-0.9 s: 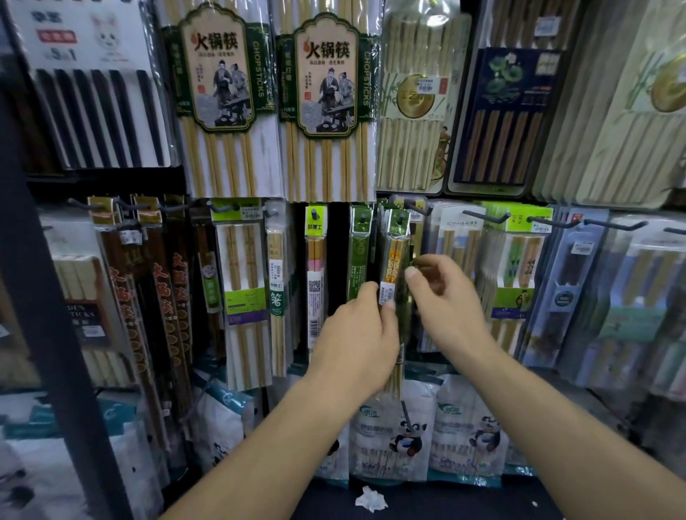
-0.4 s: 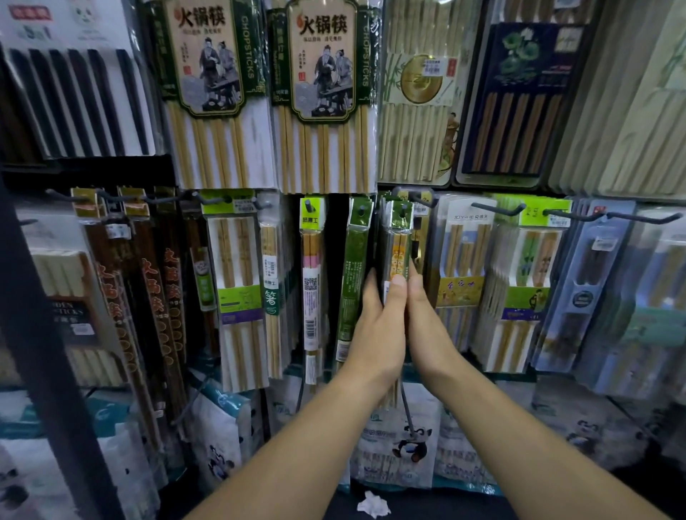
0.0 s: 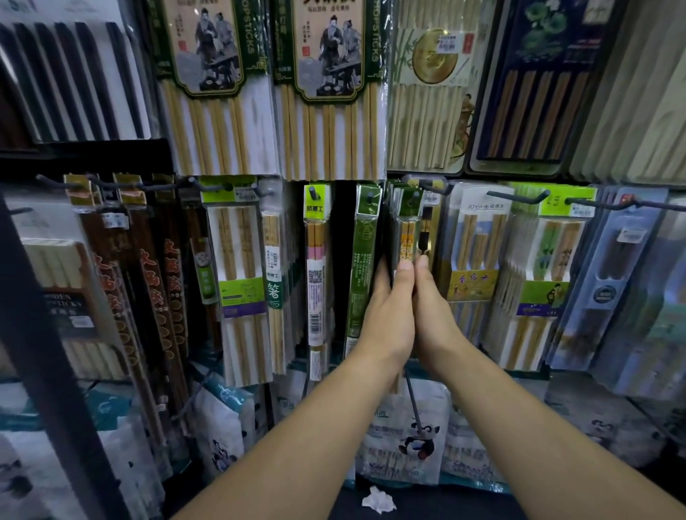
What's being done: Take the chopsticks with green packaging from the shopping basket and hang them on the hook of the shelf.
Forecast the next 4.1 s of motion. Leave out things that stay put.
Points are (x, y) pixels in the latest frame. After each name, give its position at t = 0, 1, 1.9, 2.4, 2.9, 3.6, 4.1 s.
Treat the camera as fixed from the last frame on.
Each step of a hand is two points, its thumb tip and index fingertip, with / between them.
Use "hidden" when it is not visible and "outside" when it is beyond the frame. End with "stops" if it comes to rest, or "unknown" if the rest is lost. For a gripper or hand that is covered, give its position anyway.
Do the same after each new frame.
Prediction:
green-topped pack of yellow chopsticks: (405, 264) (404, 281) stops
left hand: (405, 256)/(389, 249) (364, 258)/(356, 240) (295, 315)/(307, 320) (321, 260)/(329, 246) (314, 263)/(328, 254) (275, 253)/(284, 244) (275, 266)/(276, 262)
right hand: (416, 254)/(396, 246) (377, 262)/(378, 240) (356, 340)/(359, 304) (297, 289)/(326, 249) (311, 284)/(335, 251) (264, 293)/(292, 248) (271, 308)/(298, 262)

